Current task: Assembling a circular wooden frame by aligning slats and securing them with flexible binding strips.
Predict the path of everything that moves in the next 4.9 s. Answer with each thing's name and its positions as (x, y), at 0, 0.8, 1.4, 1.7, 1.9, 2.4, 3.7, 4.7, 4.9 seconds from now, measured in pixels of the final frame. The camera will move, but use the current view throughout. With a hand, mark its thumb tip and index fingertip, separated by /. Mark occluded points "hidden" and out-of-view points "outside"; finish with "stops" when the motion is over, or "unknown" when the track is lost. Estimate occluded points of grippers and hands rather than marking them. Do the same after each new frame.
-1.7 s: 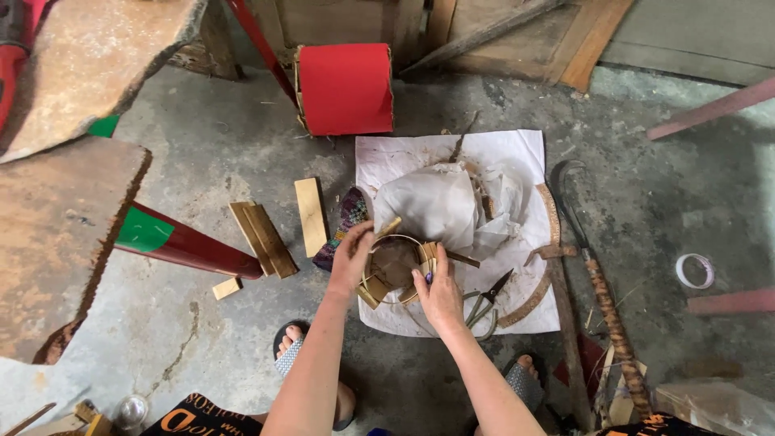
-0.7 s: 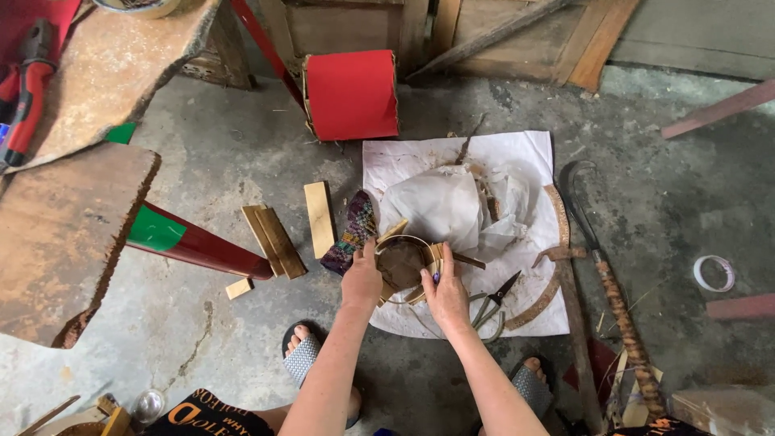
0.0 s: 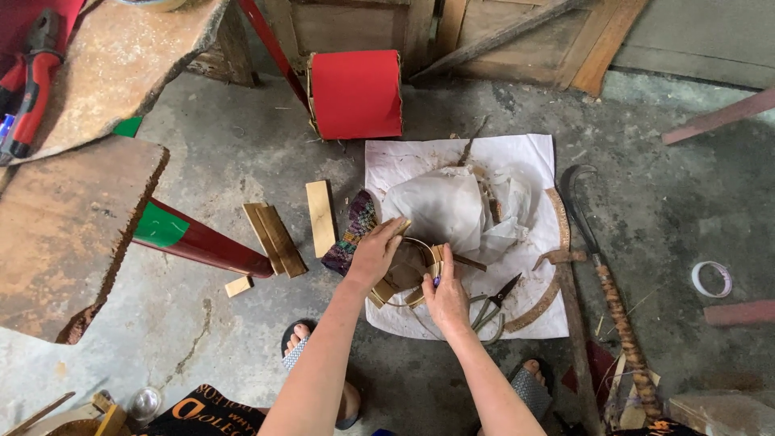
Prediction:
left hand: (399, 235)/(402, 215) (393, 240)/(399, 226) (389, 241)/(397, 228) (390, 242)/(399, 229) (390, 244)/(399, 231) (391, 244)/(397, 230) (393, 245)/(405, 222) (407, 236)/(409, 236) (406, 233)/(409, 234)
right hand: (428, 279)/(448, 247) (427, 272)/(444, 241) (459, 271)/(474, 261) (456, 267)/(496, 266) (456, 264)/(497, 264) (467, 266)/(500, 258) (430, 243)/(426, 221) (432, 253)/(435, 226) (438, 265)/(434, 232)

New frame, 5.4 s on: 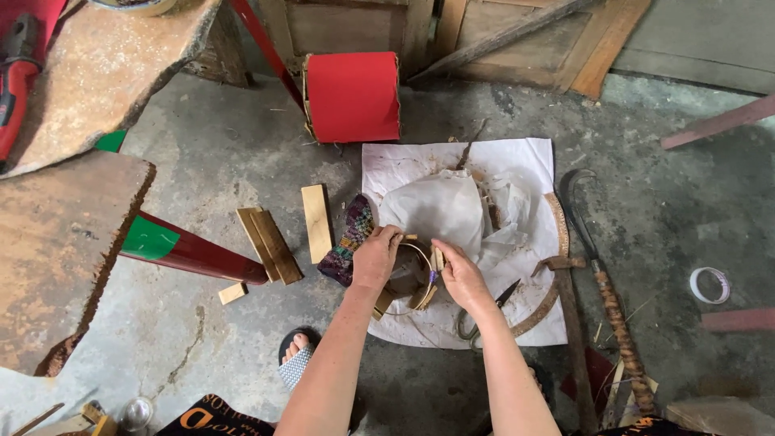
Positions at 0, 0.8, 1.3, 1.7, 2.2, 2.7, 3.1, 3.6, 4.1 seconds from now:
left hand: (401, 236)/(399, 236) (402, 234)/(398, 237) (404, 238)/(398, 239) (402, 238)/(398, 241) (402, 237)/(397, 239) (403, 238)/(398, 240) (403, 237)/(397, 239) (402, 236)/(401, 238) (415, 249)/(416, 232)
right hand: (449, 269)/(433, 239) (443, 277)/(428, 257) (442, 268)/(445, 239) (438, 264)/(440, 246) (433, 262)/(440, 253) (431, 267)/(437, 250) (433, 274)/(435, 250) stops

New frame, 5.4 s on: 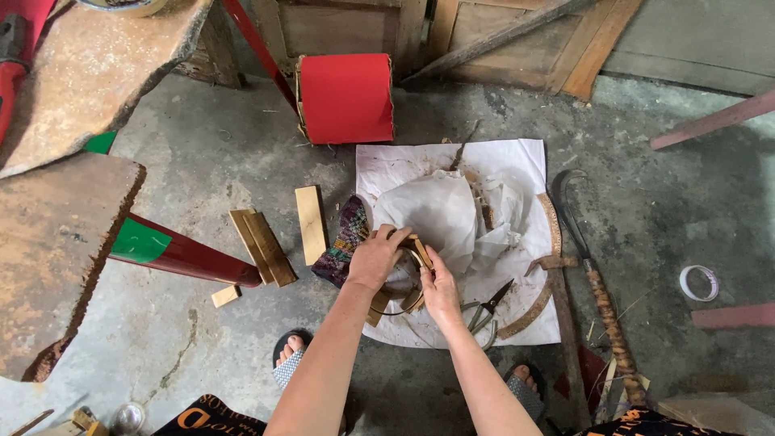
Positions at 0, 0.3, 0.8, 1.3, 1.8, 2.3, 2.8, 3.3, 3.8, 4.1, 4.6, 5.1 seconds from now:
left hand: (399, 254)/(408, 229) (389, 246)/(405, 231) (389, 244)/(404, 228) (403, 243)/(404, 231) (401, 243)/(395, 236) (404, 243)/(396, 237) (409, 244)/(422, 233) (408, 237)/(419, 236) (409, 238)/(419, 235) (412, 238)/(417, 236) (405, 239)/(425, 226) (403, 239)/(427, 231)
right hand: (422, 270)/(424, 246) (424, 269)/(425, 243) (424, 262)/(427, 238) (425, 264)/(427, 237) (424, 260)/(425, 243) (425, 259)/(424, 243) (422, 261)/(422, 244) (458, 247)/(445, 241) (436, 276)/(433, 256) (434, 273)/(428, 252) (437, 261)/(435, 247) (432, 265)/(435, 249)

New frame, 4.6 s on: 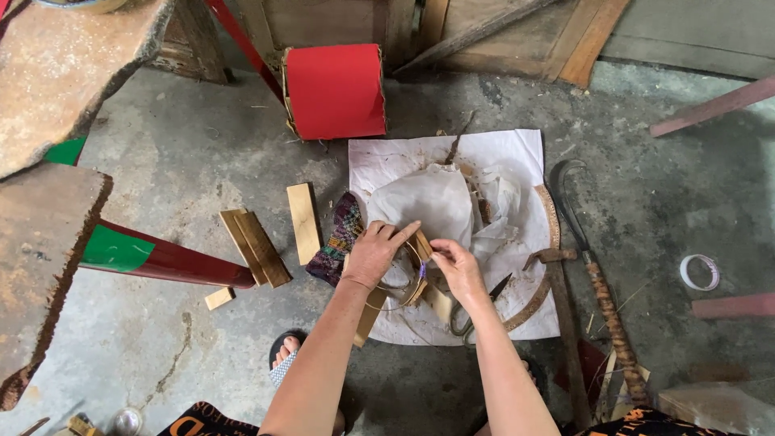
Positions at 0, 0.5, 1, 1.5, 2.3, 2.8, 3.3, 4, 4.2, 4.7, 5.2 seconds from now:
left hand: (398, 235)/(418, 222) (396, 236)/(421, 227) (393, 237)/(416, 228) (397, 240)/(418, 227) (398, 241)/(416, 228) (404, 243)/(420, 220) (362, 243)/(377, 219) (349, 342)/(364, 301) (358, 326)/(381, 291) (383, 313)/(386, 299) (380, 302)/(379, 294)
right hand: (431, 257)/(429, 243) (426, 262)/(429, 245) (430, 307)/(434, 271) (422, 280)/(429, 255) (431, 262)/(442, 247) (413, 272)/(435, 251) (418, 272)/(435, 248) (417, 274)/(434, 248) (415, 273)/(433, 246) (417, 271)/(430, 243) (409, 303)/(405, 270)

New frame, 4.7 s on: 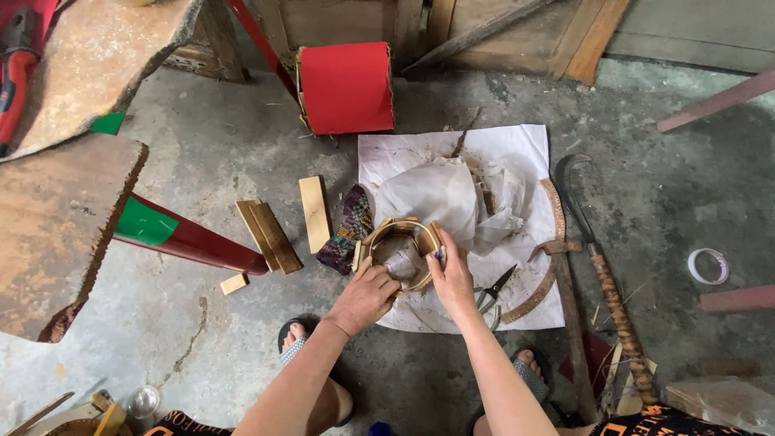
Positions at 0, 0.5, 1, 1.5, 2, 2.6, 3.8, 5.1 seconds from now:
left hand: (393, 298)/(396, 285) (391, 288)/(389, 280) (391, 285)/(388, 277) (396, 287)/(391, 280) (403, 291)/(399, 281) (399, 292)/(397, 276) (397, 283)/(400, 274) (397, 284)/(397, 276)
right hand: (426, 258)/(440, 231) (419, 288)/(415, 256) (422, 285)/(413, 252) (421, 282)/(426, 256) (422, 287)/(430, 271) (416, 288)/(420, 265) (424, 276)/(420, 246) (425, 276)/(436, 238)

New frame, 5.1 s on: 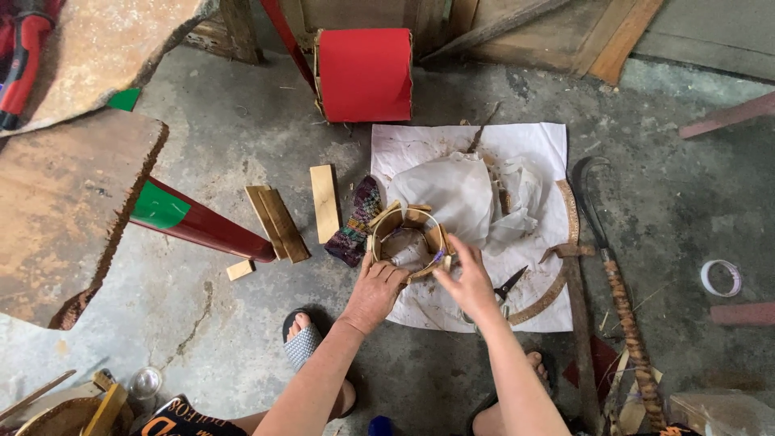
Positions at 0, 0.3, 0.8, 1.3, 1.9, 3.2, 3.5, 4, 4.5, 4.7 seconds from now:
circular frame of wooden slats with binding hoop: (408, 241) (407, 241) (413, 241) (413, 242) (413, 245) (413, 253) (412, 257) (411, 261) (411, 265) (410, 271)
left hand: (405, 280)/(405, 271) (406, 280)/(402, 272) (391, 280)/(404, 252) (382, 251)/(360, 260) (406, 262)/(377, 246) (402, 274)/(378, 249) (399, 281)/(374, 254) (398, 285)/(374, 258) (397, 287)/(378, 261) (392, 297)/(377, 274)
right hand: (434, 273)/(447, 235) (408, 284)/(414, 269) (407, 284)/(414, 273) (406, 283)/(412, 272) (406, 287)/(413, 276) (428, 250)/(449, 219) (438, 248)/(437, 220) (422, 245)/(425, 196) (425, 231)/(406, 218) (426, 237)/(407, 227)

